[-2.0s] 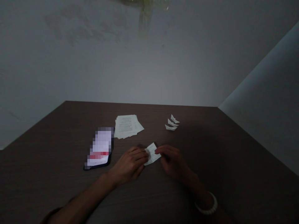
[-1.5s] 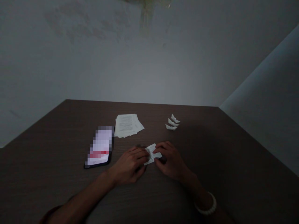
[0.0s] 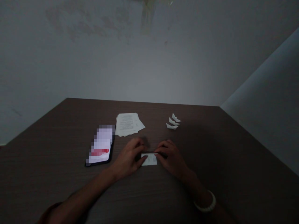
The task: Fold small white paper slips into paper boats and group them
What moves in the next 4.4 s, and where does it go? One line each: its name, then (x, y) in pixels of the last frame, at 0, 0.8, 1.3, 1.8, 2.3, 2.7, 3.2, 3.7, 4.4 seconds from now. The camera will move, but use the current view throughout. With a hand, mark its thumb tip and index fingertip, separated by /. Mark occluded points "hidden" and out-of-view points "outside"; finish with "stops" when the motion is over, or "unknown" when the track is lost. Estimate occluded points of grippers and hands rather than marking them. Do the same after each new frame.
small white paper slip: (149, 158) (149, 160) (149, 161) (149, 161) (151, 155) (153, 151) (152, 155) stops
left hand: (145, 157)/(148, 151) (145, 158)/(150, 157) (145, 159)/(149, 157) (145, 159)/(150, 157) (149, 165)/(149, 156) (144, 161)/(148, 162) (142, 162)/(147, 164) (141, 163)/(146, 164) (142, 163)/(145, 165)
right hand: (156, 154)/(154, 154) (158, 157)/(155, 157) (158, 159)/(157, 161) (159, 160)/(158, 160) (156, 155)/(157, 157) (158, 155)/(159, 157) (157, 158)/(153, 154) (155, 162)/(151, 153) (154, 163)/(151, 151)

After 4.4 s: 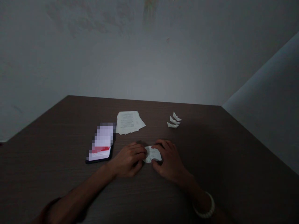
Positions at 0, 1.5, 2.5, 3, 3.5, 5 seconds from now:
left hand: (142, 161)/(145, 163) (147, 154)/(146, 155) (146, 152)/(146, 154) (146, 152)/(146, 154) (147, 152)/(146, 154) (146, 153)/(147, 151)
right hand: (154, 161)/(151, 149) (153, 161)/(152, 150) (153, 160)/(152, 150) (151, 159)/(153, 151) (152, 159)/(152, 150) (152, 163)/(149, 164)

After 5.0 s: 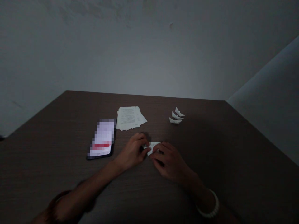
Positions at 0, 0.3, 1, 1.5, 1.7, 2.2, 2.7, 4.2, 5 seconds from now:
left hand: (148, 149)/(149, 147) (149, 149)/(149, 148) (149, 149)/(149, 147) (150, 151)/(150, 148) (150, 154)/(150, 148) (149, 153)/(150, 147) (144, 150)/(149, 145) stops
right hand: (154, 160)/(150, 160) (155, 161)/(149, 160) (157, 163)/(152, 163) (157, 163)/(153, 164) (156, 163)/(153, 163) (157, 164)/(150, 162) (157, 164)/(150, 162) (155, 158)/(153, 159) (154, 159)/(147, 151)

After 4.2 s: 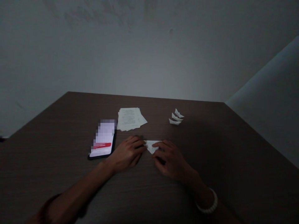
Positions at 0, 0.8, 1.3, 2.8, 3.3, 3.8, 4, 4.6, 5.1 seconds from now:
left hand: (141, 152)/(147, 150) (141, 151)/(143, 148) (141, 151)/(143, 148) (145, 158)/(153, 152) (144, 161)/(154, 153) (146, 165)/(154, 158) stops
right hand: (155, 158)/(153, 159) (154, 159)/(147, 151) (155, 159)/(148, 153) (166, 150)/(160, 145) (165, 152)/(160, 154) (161, 153)/(158, 151) (159, 151)/(158, 151) (155, 149)/(155, 150) (156, 148)/(156, 150)

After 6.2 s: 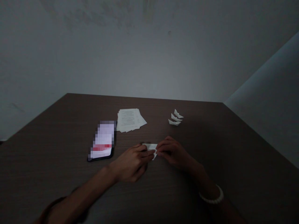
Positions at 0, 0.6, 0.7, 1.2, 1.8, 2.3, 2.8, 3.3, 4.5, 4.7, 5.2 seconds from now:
right hand: (158, 154)/(156, 156) (157, 150)/(154, 148) (157, 150)/(154, 146) (156, 149)/(155, 146) (156, 148)/(155, 145) (160, 150)/(160, 150) (156, 155)/(158, 155) (157, 152)/(158, 154) (159, 152)/(159, 151) (160, 151)/(159, 146) (163, 147)/(162, 142)

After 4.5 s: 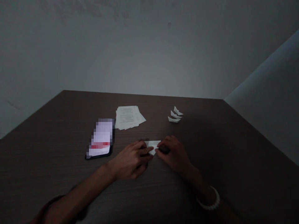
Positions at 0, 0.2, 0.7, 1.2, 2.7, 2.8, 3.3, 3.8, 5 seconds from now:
left hand: (147, 165)/(154, 160) (147, 165)/(155, 160) (146, 165)/(154, 160) (147, 164)/(155, 160) (147, 152)/(151, 142) (147, 152)/(150, 142) (147, 150)/(150, 143) (146, 151)/(152, 142) (148, 152)/(148, 148)
right hand: (158, 150)/(158, 148) (159, 148)/(158, 143) (163, 145)/(161, 139) (162, 146)/(160, 141) (156, 150)/(156, 142) (156, 150)/(155, 142) (155, 151)/(153, 142) (154, 151)/(154, 144) (152, 146)/(151, 141)

